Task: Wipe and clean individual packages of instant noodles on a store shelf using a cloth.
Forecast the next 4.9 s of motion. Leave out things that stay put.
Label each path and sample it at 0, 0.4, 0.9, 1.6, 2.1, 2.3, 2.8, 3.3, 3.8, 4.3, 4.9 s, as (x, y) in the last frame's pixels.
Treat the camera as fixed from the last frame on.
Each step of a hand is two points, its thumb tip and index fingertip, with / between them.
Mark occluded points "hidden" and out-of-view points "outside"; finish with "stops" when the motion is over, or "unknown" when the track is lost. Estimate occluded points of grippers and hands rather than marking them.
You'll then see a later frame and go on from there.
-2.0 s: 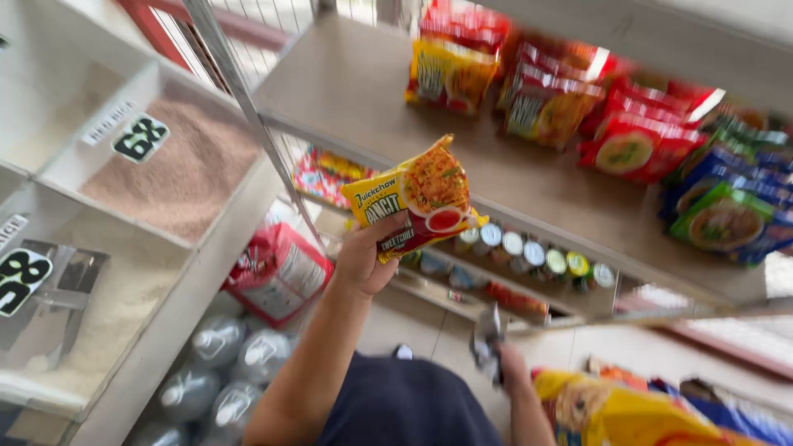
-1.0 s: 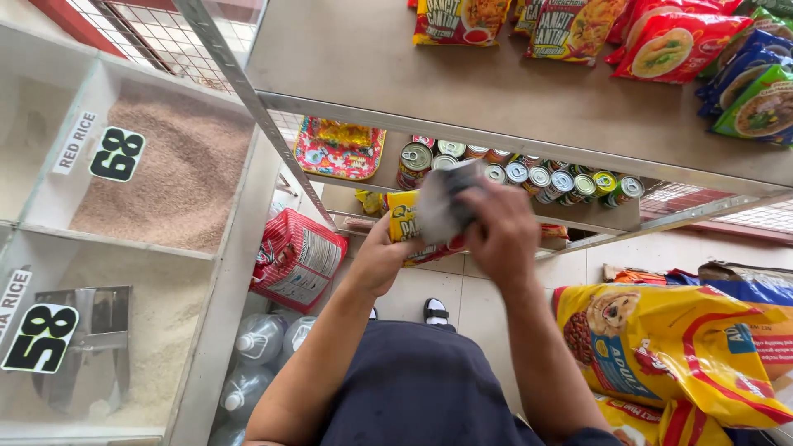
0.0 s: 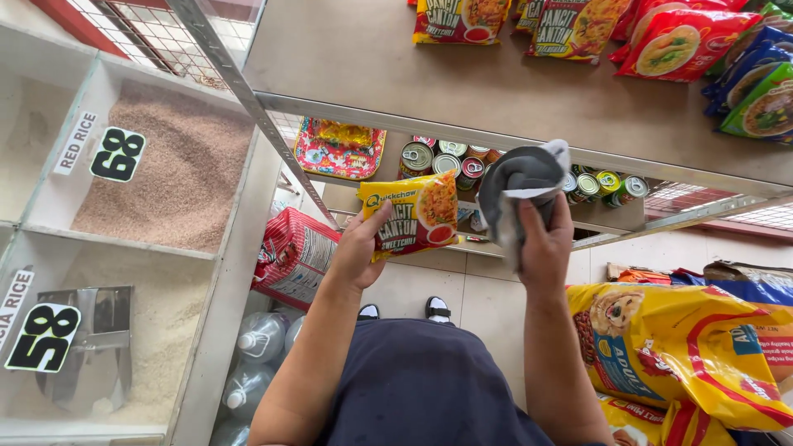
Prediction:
yellow and red Pancit Canton noodle packet: (411, 214) (402, 207) (411, 208) (409, 198) (409, 186) (402, 190) (420, 189) (414, 200) (409, 224) (420, 205) (425, 212)
gray and white cloth: (520, 192) (454, 209) (461, 210) (536, 207) (420, 228) (429, 223) (425, 239) (545, 195) (454, 203) (489, 189) (507, 197)
left hand: (389, 203)/(395, 198) (373, 193)/(393, 193) (382, 192)/(405, 194) (362, 181)/(389, 183) (370, 181)/(406, 188) (367, 181)/(400, 185) (379, 194)/(412, 194) (415, 212)/(406, 194) (409, 242)/(420, 197) (413, 234)/(415, 187) (417, 236)/(420, 195)
right hand: (520, 201)/(527, 185) (478, 221)/(457, 212) (485, 226)/(461, 222) (539, 217)/(549, 192) (448, 236)/(429, 220) (450, 234)/(432, 212) (451, 247)/(436, 224) (540, 205)/(572, 175) (485, 210)/(454, 198) (513, 202)/(485, 183) (522, 206)/(506, 178)

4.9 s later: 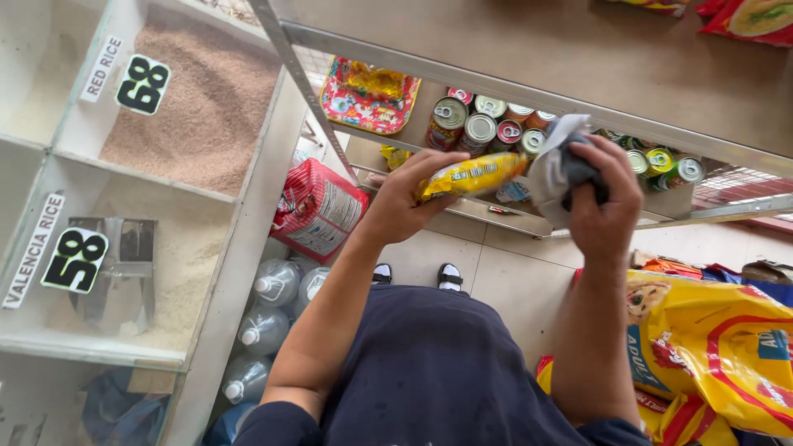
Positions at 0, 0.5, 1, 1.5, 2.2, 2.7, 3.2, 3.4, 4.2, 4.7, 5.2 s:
yellow and red Pancit Canton noodle packet: (471, 176) (457, 225) (482, 190) (480, 166) (458, 153) (441, 138) (456, 114) (438, 133) (423, 149) (445, 147) (447, 139)
gray and white cloth: (564, 168) (505, 219) (514, 221) (555, 150) (550, 129) (486, 151) (445, 168) (505, 145) (462, 141) (510, 140) (558, 139)
left hand: (458, 200)/(468, 155) (448, 226)/(467, 202) (449, 195)/(483, 175) (435, 169)/(434, 124) (436, 149)/(446, 140) (422, 136)/(433, 130) (413, 133)/(429, 127) (401, 128)/(414, 120) (448, 178)/(446, 139) (441, 181)/(432, 139) (432, 171)/(421, 132)
right hand: (579, 181)/(569, 147) (538, 222)/(499, 203) (548, 169)/(513, 167) (550, 169)/(538, 151) (545, 155)/(545, 121) (516, 170)/(478, 168) (493, 177)/(451, 183) (533, 160)/(505, 157) (502, 151)/(470, 140) (544, 154)/(516, 135) (574, 163)/(572, 125)

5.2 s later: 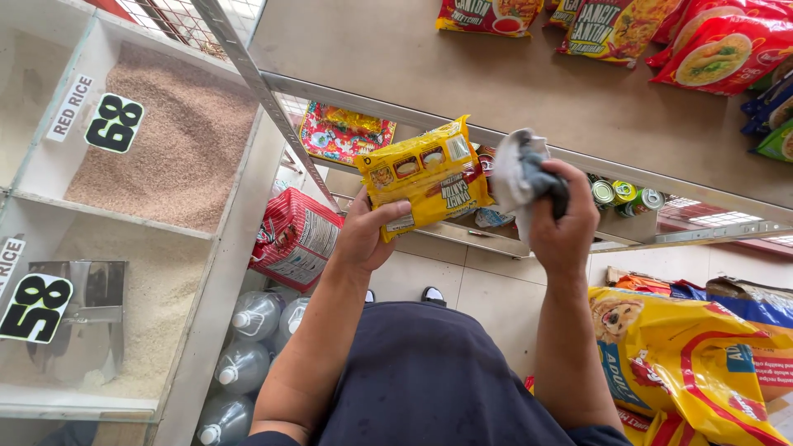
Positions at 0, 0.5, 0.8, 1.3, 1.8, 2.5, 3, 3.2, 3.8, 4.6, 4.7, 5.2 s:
yellow and red Pancit Canton noodle packet: (424, 177) (412, 185) (424, 212) (422, 207) (428, 209) (414, 216) (407, 216) (398, 210) (424, 186) (421, 191) stops
gray and white cloth: (527, 177) (455, 200) (452, 162) (480, 165) (545, 184) (494, 281) (491, 221) (466, 253) (481, 202) (425, 212) (436, 187) (473, 159)
left hand: (410, 208)/(399, 170) (437, 211)/(433, 188) (437, 234)/(435, 205) (438, 232)/(433, 203) (421, 228)/(409, 202) (393, 222)/(395, 200) (386, 219)/(387, 196) (385, 218)/(383, 193) (420, 221)/(407, 170) (425, 208)/(418, 175) (425, 212)/(420, 178) (417, 214)/(416, 180)
right hand: (543, 200)/(538, 165) (486, 216)/(483, 206) (482, 188)/(465, 144) (502, 193)/(491, 141) (549, 201)/(561, 156) (531, 273)/(486, 259) (524, 239)/(491, 210) (503, 258)/(466, 244) (479, 216)/(485, 185) (457, 221)/(430, 200) (468, 199)/(444, 179) (495, 188)/(477, 159)

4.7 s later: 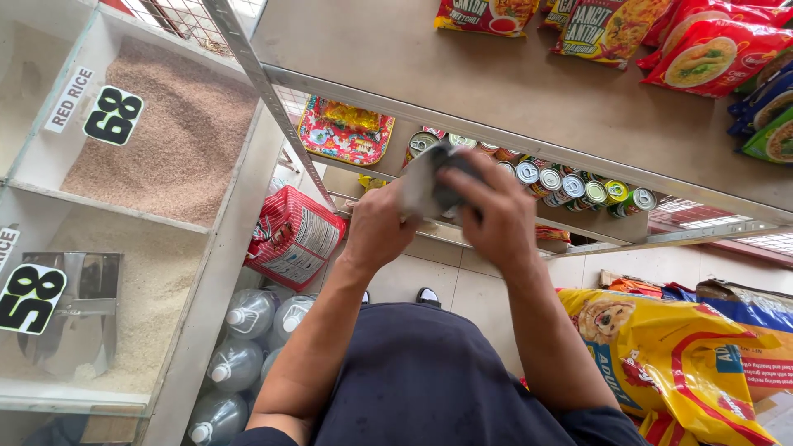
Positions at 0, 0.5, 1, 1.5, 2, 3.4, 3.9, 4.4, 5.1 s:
yellow and red Pancit Canton noodle packet: (421, 185) (419, 188) (417, 180) (438, 197) (423, 188) (425, 191) (421, 213) (416, 217) (400, 127)
gray and white cloth: (436, 181) (473, 155) (490, 178) (472, 192) (501, 190) (490, 174) (438, 148) (424, 156) (397, 170)
left hand: (424, 207)/(420, 172) (416, 208)/(416, 174) (427, 201)/(407, 178) (436, 198)/(430, 161) (420, 203)/(414, 182) (428, 224)/(417, 173) (426, 234)/(423, 193) (419, 232)/(422, 191) (386, 178)/(391, 167)
right hand: (467, 194)/(445, 173) (495, 184)/(477, 154) (497, 195)/(488, 159) (474, 208)/(475, 178) (501, 208)/(504, 177) (502, 188)/(497, 158) (450, 170)/(442, 145) (446, 179)/(435, 154) (431, 192)/(411, 161)

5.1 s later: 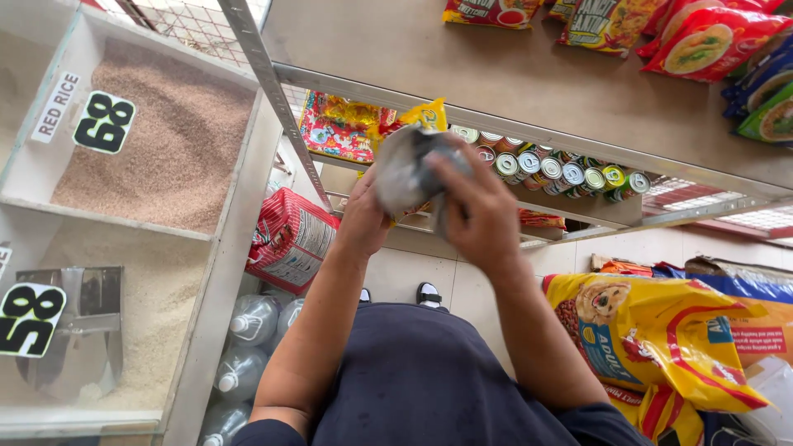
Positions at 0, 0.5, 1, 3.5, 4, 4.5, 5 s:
yellow and red Pancit Canton noodle packet: (415, 126) (359, 156) (411, 191) (501, 3) stops
gray and white cloth: (415, 170) (370, 230) (447, 246) hidden hidden (538, 212) (522, 191)
yellow Lucky Me noodle packet: hidden hidden hidden outside outside (418, 181) (450, 243)
left hand: (398, 178)/(402, 166) (342, 171)/(343, 158) (408, 224)/(394, 187) outside outside (408, 214)/(404, 178) (456, 267)/(445, 231)
right hand: (449, 189)/(430, 160) (393, 241)/(365, 226) (453, 257)/(466, 216) unknown

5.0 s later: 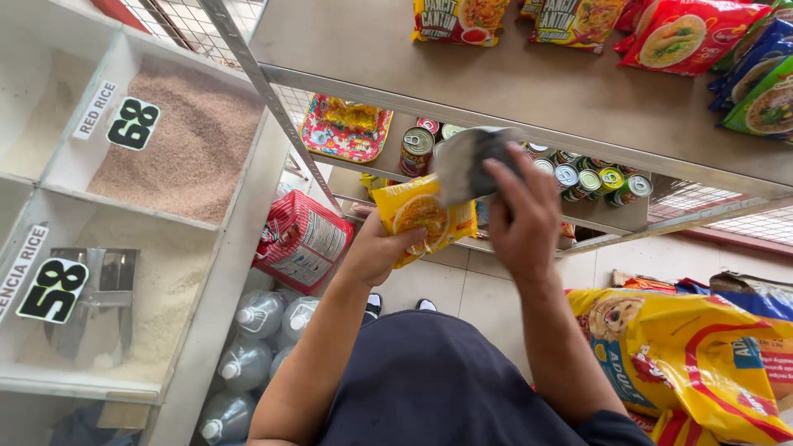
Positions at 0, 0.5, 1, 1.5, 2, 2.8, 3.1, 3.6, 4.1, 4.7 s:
gray and white cloth: (475, 164) (451, 236) (610, 198) (532, 205) (528, 200) (550, 212) (508, 216) (521, 210) (555, 201) (484, 236)
yellow Lucky Me noodle packet: (425, 218) (490, 206) (472, 229) (471, 231) (460, 226) (462, 214) (452, 209) (453, 211) (452, 209) (457, 188)
left hand: (430, 239)/(421, 207) (463, 248)/(456, 221) (468, 258)/(455, 222) (476, 261)/(467, 222) (463, 254)/(452, 217) (433, 211)/(442, 202) (430, 207)/(442, 197) (422, 207)/(441, 197) (416, 208)/(433, 193) (450, 210)/(441, 192)
right hand: (495, 192)/(475, 171) (488, 244)/(471, 231) (618, 209)/(630, 189) (552, 222)/(525, 215) (555, 217)/(525, 205) (575, 230)/(552, 215) (535, 227)/(508, 228) (544, 221)/(519, 222) (576, 218)/(556, 203) (525, 239)/(501, 237)

